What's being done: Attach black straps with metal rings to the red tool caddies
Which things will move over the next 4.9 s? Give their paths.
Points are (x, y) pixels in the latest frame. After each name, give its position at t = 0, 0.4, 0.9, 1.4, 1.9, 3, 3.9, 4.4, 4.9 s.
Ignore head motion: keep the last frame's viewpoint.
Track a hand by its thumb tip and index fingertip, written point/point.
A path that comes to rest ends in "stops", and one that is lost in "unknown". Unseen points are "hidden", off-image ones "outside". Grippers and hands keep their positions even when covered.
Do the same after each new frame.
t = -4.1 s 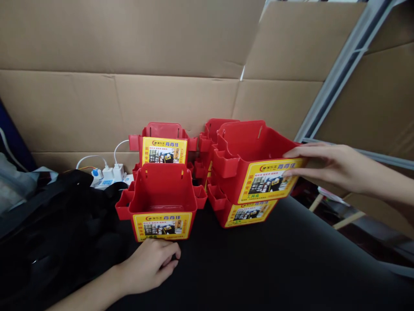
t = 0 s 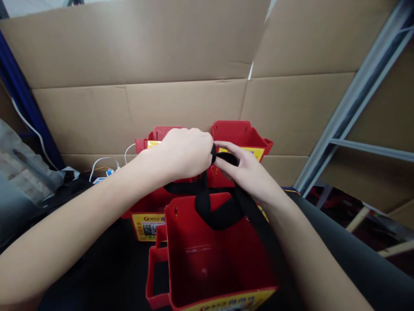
red tool caddy with yellow label: (215, 256) (215, 256) (215, 256) (215, 256) (215, 256) (215, 256) (195, 265) stops
black strap with metal rings: (208, 194) (204, 186) (229, 168) (251, 164) (239, 173) (234, 166) (206, 190) stops
left hand: (204, 153)/(200, 156) (117, 136)/(96, 144) (167, 179)/(167, 168) (250, 161)/(242, 166) (246, 171)/(226, 169) (234, 177)/(226, 176) (196, 213)/(203, 210) (196, 213)/(204, 213) (196, 213)/(203, 216)
right hand: (211, 156)/(206, 146) (280, 131)/(284, 123) (271, 128)/(269, 123) (255, 128)/(261, 123) (238, 142)/(240, 120) (243, 171)/(236, 172) (222, 210)/(214, 214) (222, 208)/(218, 216) (222, 210)/(218, 219)

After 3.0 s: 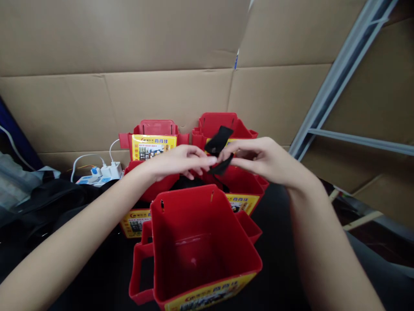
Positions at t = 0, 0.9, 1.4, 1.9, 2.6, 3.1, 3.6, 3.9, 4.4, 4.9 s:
red tool caddy with yellow label: (199, 247) (181, 255) (182, 258) (181, 259) (180, 256) (180, 254) (175, 251) (182, 254) (188, 254) (185, 254)
black strap with metal rings: (219, 157) (193, 182) (193, 182) (191, 182) (190, 182) (187, 183) (181, 218) (185, 243) (192, 228) (204, 230)
left hand: (218, 167)/(212, 167) (182, 206)/(190, 202) (182, 206)/(190, 206) (183, 206)/(190, 208) (182, 204)/(190, 206) (180, 202)/(190, 206) (186, 206)/(210, 198) (183, 229)/(192, 241) (197, 236)/(188, 229) unknown
right hand: (227, 162)/(221, 163) (209, 201)/(201, 206) (209, 199)/(205, 208) (208, 201)/(204, 210) (214, 209)/(202, 202) (208, 202)/(204, 212) (225, 294)/outside (213, 210)/(201, 202) (207, 202)/(206, 209) (206, 203)/(206, 208)

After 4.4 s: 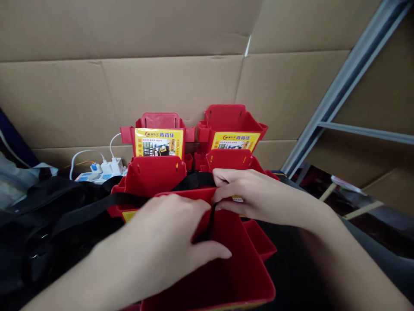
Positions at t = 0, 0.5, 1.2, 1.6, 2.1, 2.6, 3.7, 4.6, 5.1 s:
red tool caddy with yellow label: (204, 257) (200, 257) (193, 265) (195, 259) stops
black strap with metal rings: (207, 229) (219, 231) (211, 228) (212, 224) (216, 215) (219, 215) (217, 214) (142, 224) (156, 170)
right hand: (221, 201)/(220, 208) (220, 201)/(219, 207) (219, 210)/(212, 217) (210, 178)/(199, 173) (202, 184)/(195, 169) (197, 182)/(191, 172) (200, 162)/(196, 156) (183, 246)/(160, 193) (233, 187)/(232, 199)

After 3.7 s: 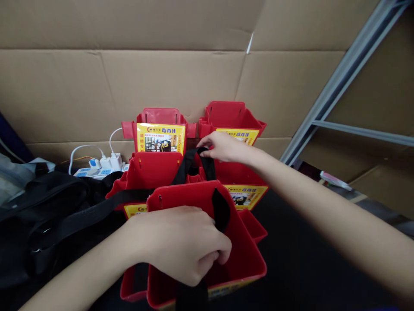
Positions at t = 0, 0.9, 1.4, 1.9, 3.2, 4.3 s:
red tool caddy with yellow label: (199, 247) (199, 247) (199, 247) (199, 247) (199, 247) (190, 250)
black strap with metal rings: (220, 207) (155, 215) (166, 164) (177, 198) (157, 201) (168, 213)
left hand: (207, 250)/(213, 264) (105, 198)/(117, 210) (88, 183)/(96, 187) (144, 177)/(143, 181) (147, 196)/(147, 185) (154, 197)/(149, 196)
right hand: (203, 157)/(198, 152) (193, 235)/(168, 187) (243, 179)/(240, 191) (181, 180)/(164, 155) (159, 199)/(175, 221) (170, 212)/(182, 235)

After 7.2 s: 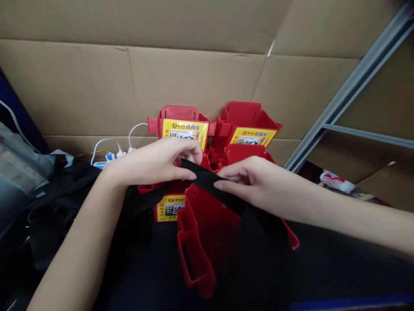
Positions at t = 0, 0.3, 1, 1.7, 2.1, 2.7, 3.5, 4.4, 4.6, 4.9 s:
red tool caddy with yellow label: (233, 238) (230, 234) (230, 236) (231, 235) (233, 231) (234, 229) (237, 231) (235, 229) (222, 222) (222, 222)
black strap with metal rings: (208, 181) (212, 207) (210, 206) (212, 211) (190, 201) (185, 213) (191, 188) (167, 162) (172, 159) (163, 176)
left hand: (197, 174)/(199, 168) (184, 182)/(192, 182) (192, 187)/(186, 188) (189, 184)/(192, 191) (161, 145)/(163, 147) (188, 177)/(195, 178) (182, 172)/(187, 175) (112, 112)/(112, 105) (118, 106)/(121, 95) (108, 105)/(123, 104)
right hand: (211, 183)/(226, 196) (224, 215)/(251, 231) (222, 216)/(247, 230) (211, 196)/(227, 200) (223, 178)/(211, 183) (222, 175)/(212, 185) (224, 177)/(212, 183) (217, 167)/(208, 175) (187, 165)/(179, 163) (171, 171)/(161, 174)

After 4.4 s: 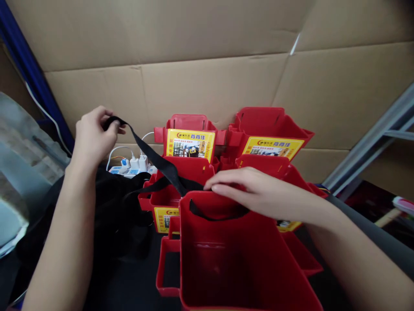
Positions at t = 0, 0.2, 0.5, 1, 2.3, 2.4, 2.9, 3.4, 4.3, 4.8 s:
red tool caddy with yellow label: (236, 257) (222, 246) stops
black strap with metal rings: (169, 171) (170, 170) (158, 187) (176, 197) (208, 167) (209, 168) (214, 167) (228, 132) (219, 150) (220, 156)
left hand: (120, 124)/(120, 118) (121, 120)/(125, 110) (111, 120)/(124, 118) (169, 186)/(179, 170) (192, 150)/(218, 142) (194, 158)/(227, 157) (190, 172)/(238, 168) (188, 140)/(189, 157) (210, 179)/(208, 177) (200, 189)/(202, 184)
right hand: (213, 183)/(205, 190) (185, 177)/(178, 173) (165, 183)/(159, 184) (218, 132)/(202, 120) (217, 151)/(204, 156) (223, 144)/(211, 138) (219, 154)/(209, 144) (263, 125)/(268, 114) (216, 150)/(226, 161) (232, 134)/(233, 142)

